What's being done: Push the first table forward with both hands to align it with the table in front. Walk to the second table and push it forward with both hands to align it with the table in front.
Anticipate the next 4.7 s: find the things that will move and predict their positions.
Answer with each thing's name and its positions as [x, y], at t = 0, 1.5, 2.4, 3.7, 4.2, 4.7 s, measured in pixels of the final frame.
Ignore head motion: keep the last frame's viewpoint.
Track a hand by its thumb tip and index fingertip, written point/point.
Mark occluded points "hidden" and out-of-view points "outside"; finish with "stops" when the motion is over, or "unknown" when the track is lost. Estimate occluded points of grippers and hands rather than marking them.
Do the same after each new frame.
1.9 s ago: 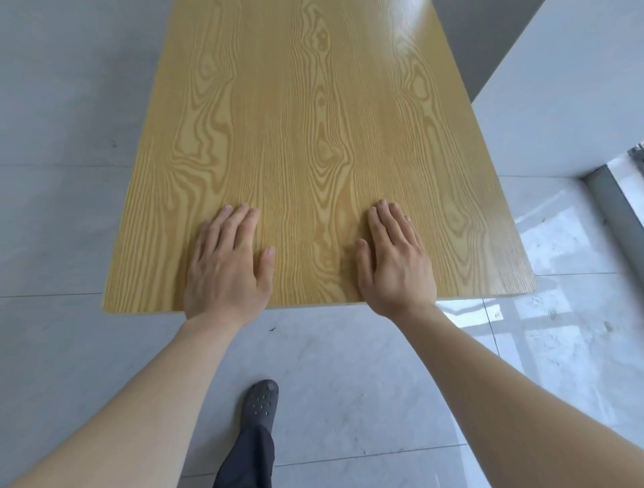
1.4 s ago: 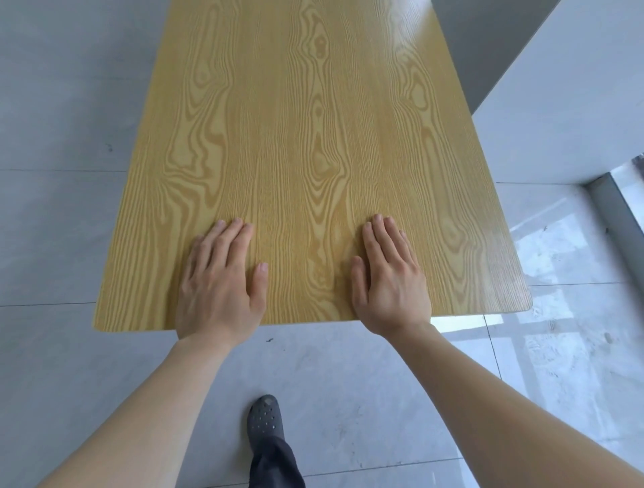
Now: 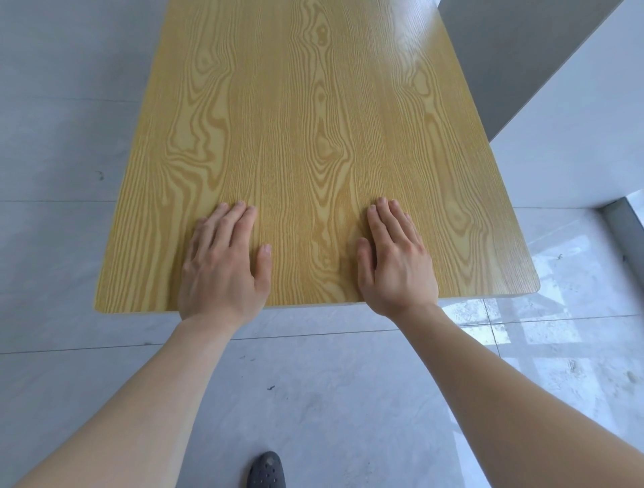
wood-grain table with black base: [310, 93] [334, 66] stops
left hand: [261, 244]/[245, 209] outside outside outside outside outside
right hand: [366, 239]/[377, 209] [5, 27]/[133, 54] outside outside outside outside

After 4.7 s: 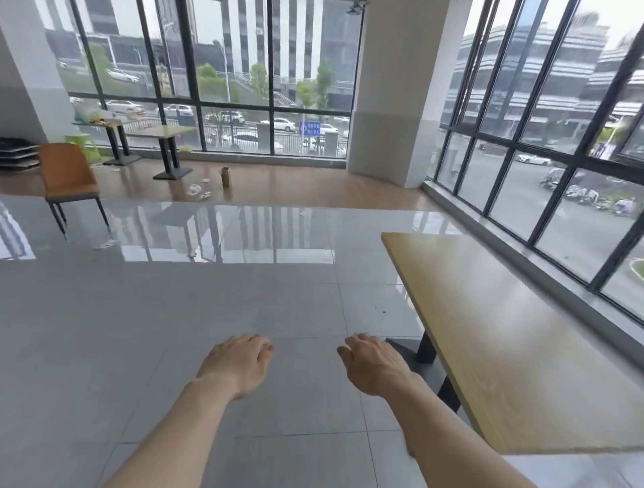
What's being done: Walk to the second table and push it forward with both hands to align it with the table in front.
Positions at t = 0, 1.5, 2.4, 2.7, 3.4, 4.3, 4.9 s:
wood-grain table with black base: [503, 317] [503, 317] [503, 317] [503, 317] [503, 317] [476, 341] [483, 350]
left hand: [268, 343]/[269, 343] [335, 168]/[335, 173] [442, 167]/[444, 172] [469, 180]/[474, 186] [447, 216]/[451, 226] [436, 240]/[440, 246] [439, 245]/[443, 251]
right hand: [341, 344]/[348, 344] [352, 174]/[355, 180] [450, 175]/[454, 181] [458, 191]/[459, 198] [425, 220]/[422, 229] [415, 240]/[415, 245] [417, 244]/[417, 250]

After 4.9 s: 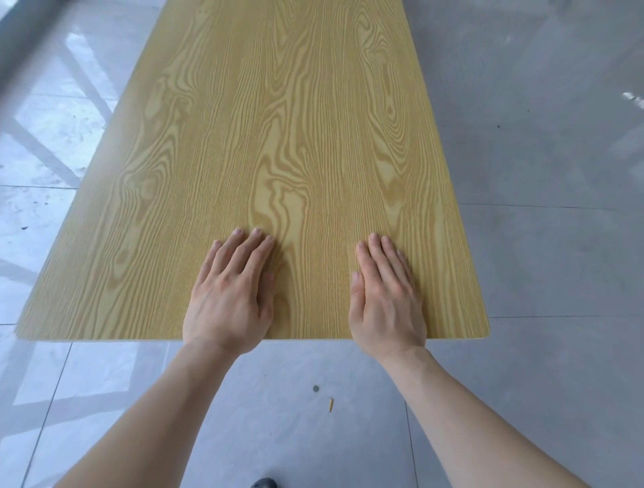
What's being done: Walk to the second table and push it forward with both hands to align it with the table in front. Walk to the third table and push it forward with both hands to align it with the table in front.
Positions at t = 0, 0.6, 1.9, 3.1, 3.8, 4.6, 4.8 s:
wood-grain table with black base: [279, 119] [280, 91] [281, 67] outside stops
left hand: [264, 272]/[264, 240] [273, 213]/[271, 187] [278, 177]/[276, 156] outside outside outside outside
right hand: [362, 272]/[367, 244] [359, 213]/[363, 192] [351, 180]/[359, 161] outside outside outside outside

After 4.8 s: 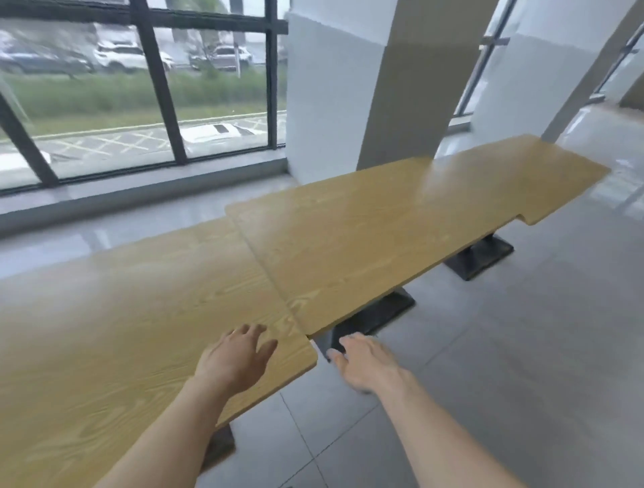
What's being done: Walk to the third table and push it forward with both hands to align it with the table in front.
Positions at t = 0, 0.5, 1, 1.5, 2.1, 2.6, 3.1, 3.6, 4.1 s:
wood-grain table with black base: [101, 352] [101, 352] [126, 352] [132, 332] [118, 320] [40, 408] [40, 408] [97, 275] [114, 265]
left hand: [276, 336]/[268, 322] [229, 342]/[213, 330] [233, 360]/[215, 344] [225, 345]/[207, 331] [217, 333]/[200, 320] [180, 253]/[165, 247] [153, 215]/[140, 210] [152, 222]/[145, 235] [169, 222]/[161, 234]
right hand: [332, 348]/[345, 343] [261, 334]/[265, 316] [258, 350]/[259, 328] [249, 334]/[250, 314] [241, 322]/[242, 304] [214, 255]/[215, 246] [178, 212]/[179, 203] [168, 218]/[179, 221] [184, 218]/[195, 222]

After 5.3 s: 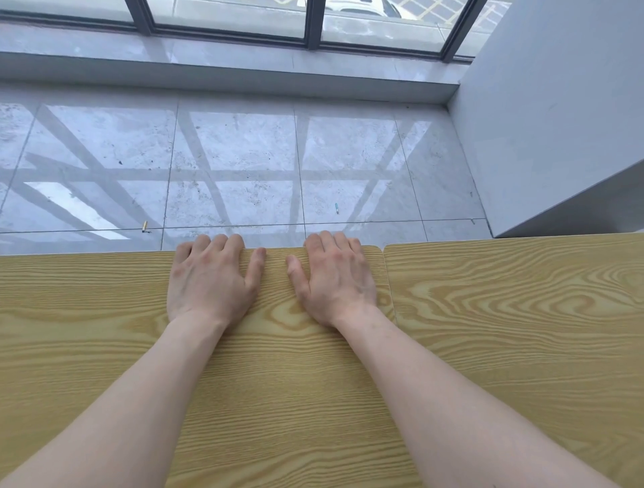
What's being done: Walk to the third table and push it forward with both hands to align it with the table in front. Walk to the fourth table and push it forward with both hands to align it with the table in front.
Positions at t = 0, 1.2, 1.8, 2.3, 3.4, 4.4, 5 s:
wood-grain table with black base: [106, 367] outside outside outside hidden hidden hidden
left hand: [259, 251]/[237, 267] outside outside outside unknown
right hand: [292, 255]/[312, 252] outside outside outside outside unknown

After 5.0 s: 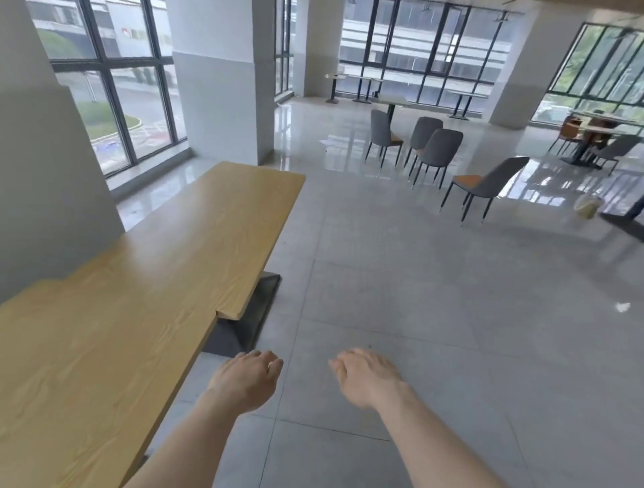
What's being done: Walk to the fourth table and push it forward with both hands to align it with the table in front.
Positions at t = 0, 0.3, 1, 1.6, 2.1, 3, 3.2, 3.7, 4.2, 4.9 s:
wood-grain table with black base: [211, 221] [211, 221] [211, 221] [211, 221] [217, 229] [201, 239] [200, 237] [219, 225] stops
left hand: [276, 359]/[272, 375] [313, 291]/[310, 303] [305, 207]/[303, 215] [232, 239]/[220, 242] [239, 264]/[224, 262] [226, 261]/[212, 259] [222, 261]/[208, 258] [211, 252]/[198, 254] [149, 217]/[135, 218] [98, 232]/[85, 234]
right hand: [335, 358]/[344, 365] [355, 294]/[361, 305] [330, 207]/[332, 217] [242, 225]/[235, 228] [246, 248]/[235, 245] [236, 245]/[224, 243] [233, 244]/[221, 242] [224, 234]/[217, 235] [178, 212]/[172, 212] [120, 220]/[121, 222]

